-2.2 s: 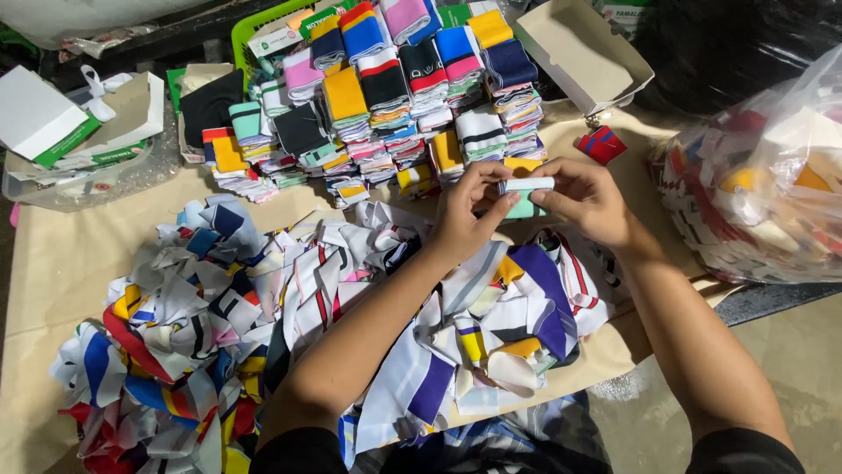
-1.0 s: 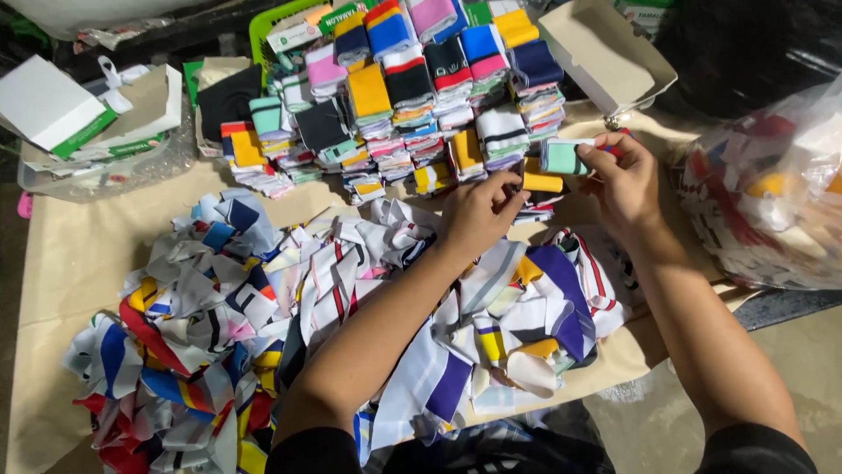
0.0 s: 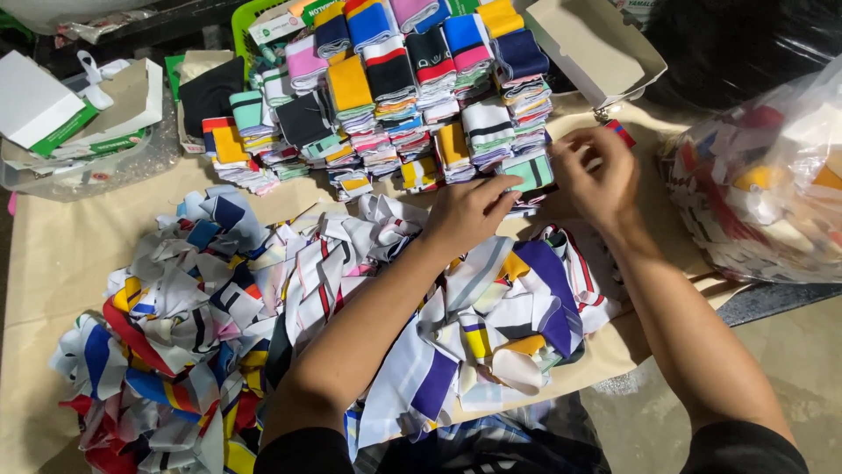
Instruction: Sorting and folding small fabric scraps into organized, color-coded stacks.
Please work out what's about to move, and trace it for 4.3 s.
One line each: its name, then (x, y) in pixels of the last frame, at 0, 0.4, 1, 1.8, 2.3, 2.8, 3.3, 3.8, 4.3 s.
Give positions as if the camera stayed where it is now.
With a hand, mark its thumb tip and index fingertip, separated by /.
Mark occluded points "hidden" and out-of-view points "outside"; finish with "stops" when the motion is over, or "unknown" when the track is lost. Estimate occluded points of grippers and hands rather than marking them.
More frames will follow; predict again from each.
red fabric scrap with blue stripe: (618, 133) (604, 139) (573, 161) (572, 199) (578, 195) (581, 155) (406, 245) stops
left hand: (513, 188)/(523, 182) (515, 192)/(516, 192) (536, 215)/(528, 192) (527, 193)/(517, 198) (523, 193)/(515, 197) (510, 190)/(509, 167) (415, 214)/(412, 210) (411, 220)/(409, 218) (412, 220)/(409, 215)
right hand: (553, 145)/(563, 139) (598, 151)/(611, 137) (583, 141)/(583, 142) (590, 176)/(586, 153) (572, 201)/(576, 183) (600, 155)/(600, 140) (418, 228)/(415, 201) (411, 235)/(411, 231) (420, 225)/(416, 220)

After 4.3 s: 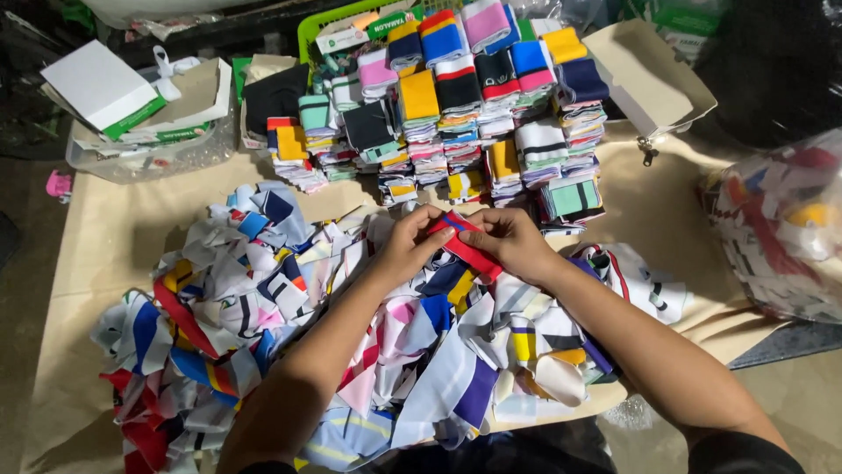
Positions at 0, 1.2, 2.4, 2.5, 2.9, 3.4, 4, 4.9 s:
red fabric scrap with blue stripe: (464, 245) (511, 222) (496, 230) (497, 234) (502, 229) (485, 228) (487, 229) (470, 221)
left hand: (454, 230)/(452, 225) (498, 202)/(497, 193) (464, 198)/(479, 193) (456, 210)/(475, 208) (484, 224)/(485, 192) (468, 200)/(465, 205) (484, 221)/(476, 225) (458, 206)/(465, 208)
right hand: (460, 235)/(456, 230) (493, 197)/(495, 202) (480, 209)/(481, 212) (479, 210)/(480, 213) (479, 206)/(480, 209) (468, 218)/(474, 218) (487, 206)/(490, 204) (480, 214)/(484, 207)

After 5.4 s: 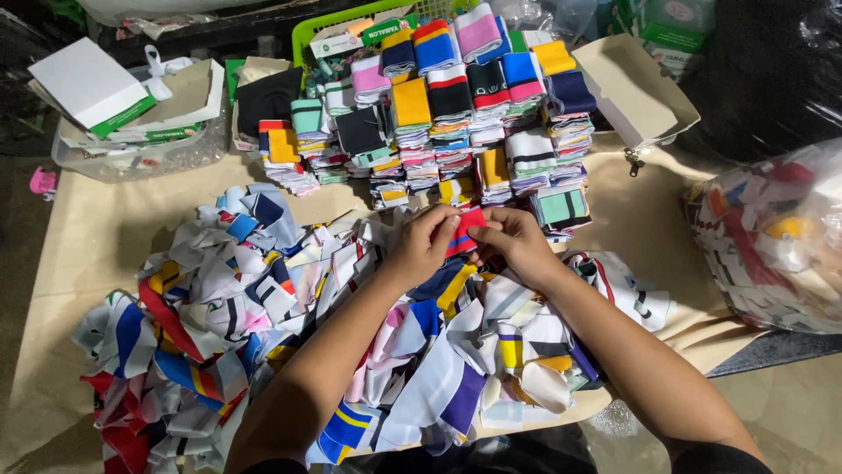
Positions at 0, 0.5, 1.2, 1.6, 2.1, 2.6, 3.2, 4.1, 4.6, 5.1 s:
red fabric scrap with blue stripe: (466, 230) (480, 215) (478, 223) (479, 225) (467, 221) stops
left hand: (457, 216)/(466, 225) (479, 237)/(482, 228) (458, 220)/(475, 213) (457, 221)/(474, 215) (457, 217)/(464, 213) (461, 218)/(463, 213) (458, 217)/(457, 208) (463, 215)/(453, 197) (470, 227)/(467, 221) (469, 227)/(466, 211)
right hand: (466, 229)/(463, 227) (475, 221)/(467, 219) (477, 230)/(472, 223) (477, 227)/(470, 226) (468, 227)/(472, 233) (484, 210)/(479, 207) (477, 218)/(470, 205) (475, 213)/(469, 214) (477, 210)/(469, 210) (474, 225)/(473, 212)

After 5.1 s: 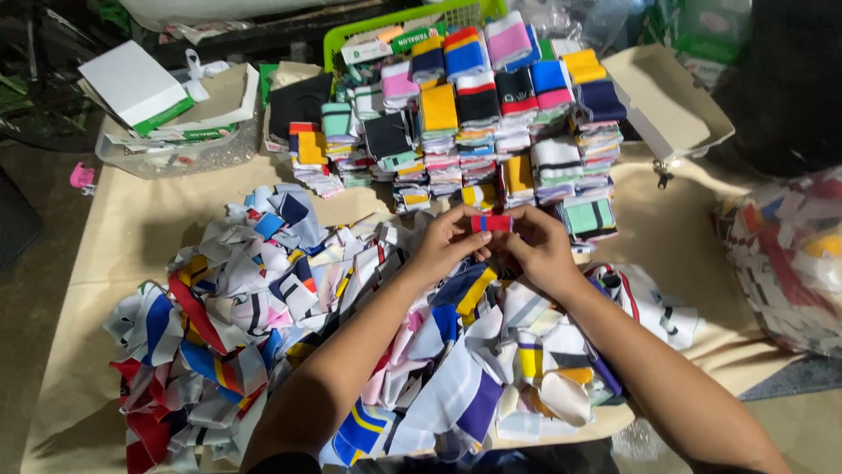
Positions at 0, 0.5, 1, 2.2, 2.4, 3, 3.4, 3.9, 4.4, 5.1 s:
red fabric scrap with blue stripe: (491, 224) (487, 232) (487, 235) (552, 208) (596, 197) (583, 198) (583, 215) stops
left hand: (490, 234)/(488, 218) (477, 231)/(483, 214) (480, 227)/(483, 211) (494, 241)/(495, 231) (494, 245)/(497, 240) (493, 243)/(497, 243) (516, 240)/(517, 242) (564, 232)/(572, 227) (558, 235)/(561, 231) (554, 254)/(545, 232)
right hand: (495, 232)/(495, 220) (495, 235)/(498, 227) (498, 237)/(491, 234) (569, 210)/(563, 203) (606, 200)/(607, 200) (589, 199)/(589, 199) (589, 198)/(579, 202) (576, 201)/(567, 196) (618, 192)/(621, 182) (600, 229)/(594, 216)

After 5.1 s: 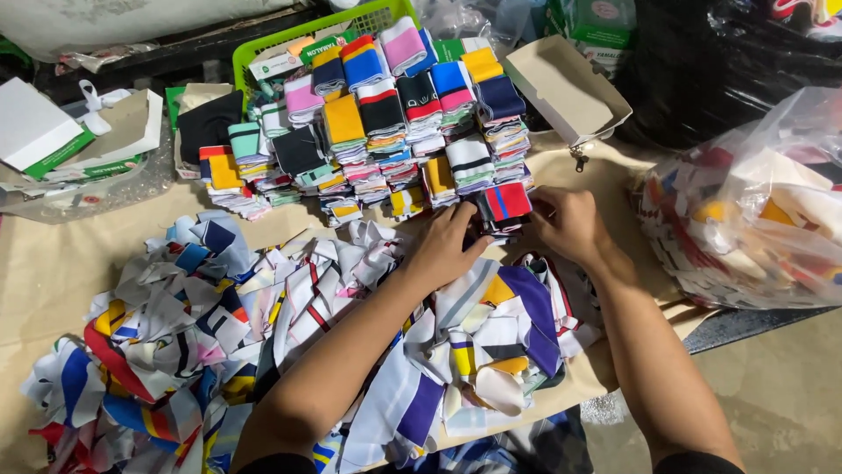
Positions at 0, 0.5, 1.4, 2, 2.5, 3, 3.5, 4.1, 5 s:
white fabric scrap with dark red stripe: hidden hidden (380, 248) (390, 249) (397, 265) (385, 255) (379, 254) (382, 256) (388, 257)
left hand: (487, 243)/(476, 222) (491, 249)/(475, 237) (415, 302)/(415, 280) (410, 261)/(396, 242) (403, 272)/(401, 249) (390, 251)/(383, 248) (391, 258)/(384, 257) (384, 256)/(391, 263) (388, 262)/(385, 249)
right hand: (530, 212)/(522, 200) (515, 242)/(525, 223) (505, 244)/(510, 211) (424, 265)/(427, 247) (423, 272)/(428, 262) (389, 261)/(390, 243) (401, 251)/(393, 238) (410, 243)/(397, 241) (407, 258)/(398, 242)

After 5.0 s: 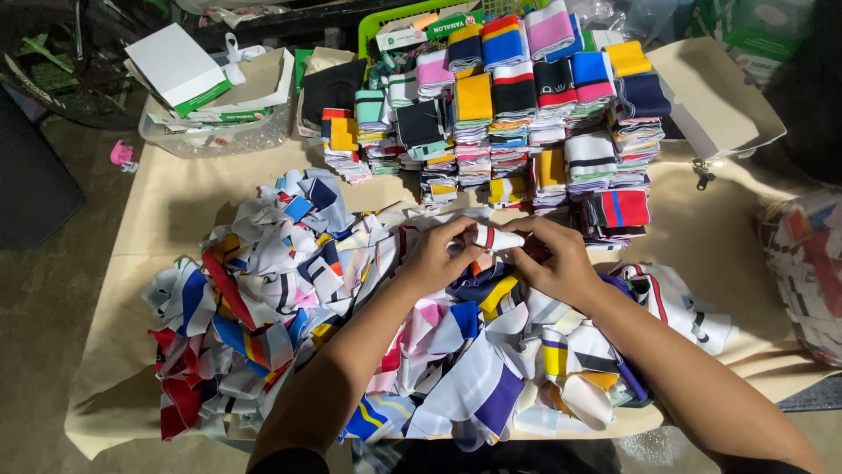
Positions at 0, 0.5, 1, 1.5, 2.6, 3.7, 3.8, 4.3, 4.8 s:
white fabric scrap with dark red stripe: (493, 240) (487, 236) (481, 227) (481, 232) (485, 245) (494, 247) (493, 246) (494, 230) (509, 234)
left hand: (487, 245)/(485, 232) (479, 236)/(487, 227) (476, 222)/(477, 219) (478, 225)/(481, 219) (489, 234)/(493, 225) (497, 244)/(508, 235) (497, 244)/(508, 232) (483, 236)/(487, 226) (494, 237)/(498, 235)
right hand: (509, 245)/(504, 227) (508, 239)/(499, 223) (498, 253)/(498, 210) (496, 246)/(498, 216) (506, 254)/(500, 248) (507, 240)/(507, 225) (506, 242)/(503, 226) (514, 238)/(515, 227) (505, 245)/(506, 240)

